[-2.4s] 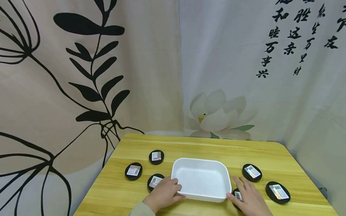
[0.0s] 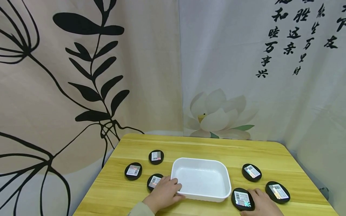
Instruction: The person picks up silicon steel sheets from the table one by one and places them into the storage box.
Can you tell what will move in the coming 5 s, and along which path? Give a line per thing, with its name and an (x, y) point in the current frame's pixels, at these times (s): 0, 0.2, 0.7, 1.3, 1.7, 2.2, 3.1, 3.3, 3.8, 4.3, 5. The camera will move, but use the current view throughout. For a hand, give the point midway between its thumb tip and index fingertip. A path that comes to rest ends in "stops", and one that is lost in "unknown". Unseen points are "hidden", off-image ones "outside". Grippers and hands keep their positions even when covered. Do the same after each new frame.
black round silicon steel sheet with label: (243, 199) (243, 199) (242, 199) (241, 197) (241, 194) (242, 189) (241, 182) (240, 180) (239, 178) (236, 176) (232, 175)
right hand: (241, 202) (240, 202) (239, 201) (237, 197) (238, 193) (238, 189) (239, 181) (238, 180) (237, 177) (234, 177) (229, 176)

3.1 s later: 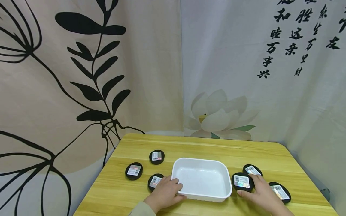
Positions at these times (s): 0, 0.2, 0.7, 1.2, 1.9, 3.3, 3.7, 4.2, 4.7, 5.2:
black round silicon steel sheet with label: (242, 182) (241, 180) (240, 178) (237, 176) (233, 176) (221, 172) (218, 170) (216, 170) (213, 169) (211, 169)
right hand: (240, 182) (239, 180) (238, 177) (235, 177) (230, 177) (218, 172) (216, 171) (213, 170) (211, 170) (208, 169)

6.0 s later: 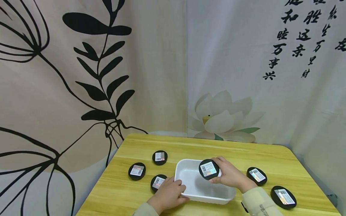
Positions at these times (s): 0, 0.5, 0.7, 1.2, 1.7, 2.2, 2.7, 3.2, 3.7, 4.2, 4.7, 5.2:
black round silicon steel sheet with label: (209, 169) (207, 169) (207, 169) (205, 168) (203, 167) (202, 167) (200, 167) (199, 168) (198, 169) (196, 169) (192, 170) (191, 170)
right hand: (206, 170) (204, 170) (204, 169) (203, 169) (201, 168) (200, 167) (198, 167) (197, 169) (195, 170) (193, 170) (190, 170) (189, 170)

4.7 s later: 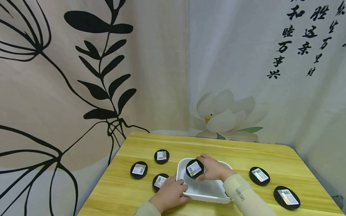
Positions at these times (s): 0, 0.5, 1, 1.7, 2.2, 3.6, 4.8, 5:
black round silicon steel sheet with label: (195, 169) (193, 170) (193, 170) (192, 173) (191, 173) stops
right hand: (192, 169) (191, 170) (190, 171) (190, 174) (188, 174) (188, 178) (192, 181) (192, 180)

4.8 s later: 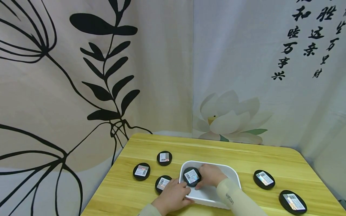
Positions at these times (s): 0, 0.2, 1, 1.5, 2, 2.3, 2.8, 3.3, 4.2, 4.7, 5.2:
right hand: (195, 183) (195, 183) (199, 182) (200, 181) (200, 179) (201, 179) (202, 180) (204, 179) (208, 177) (212, 178) (216, 177)

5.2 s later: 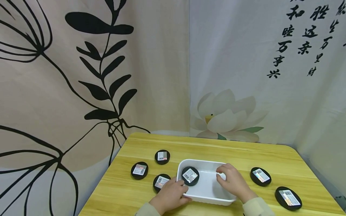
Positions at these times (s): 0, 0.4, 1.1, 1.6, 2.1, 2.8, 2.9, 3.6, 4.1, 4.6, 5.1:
right hand: (213, 174) (217, 174) (221, 174) (225, 173) (228, 172) (234, 172) (234, 172) (240, 174) (244, 173) (245, 173) (249, 173)

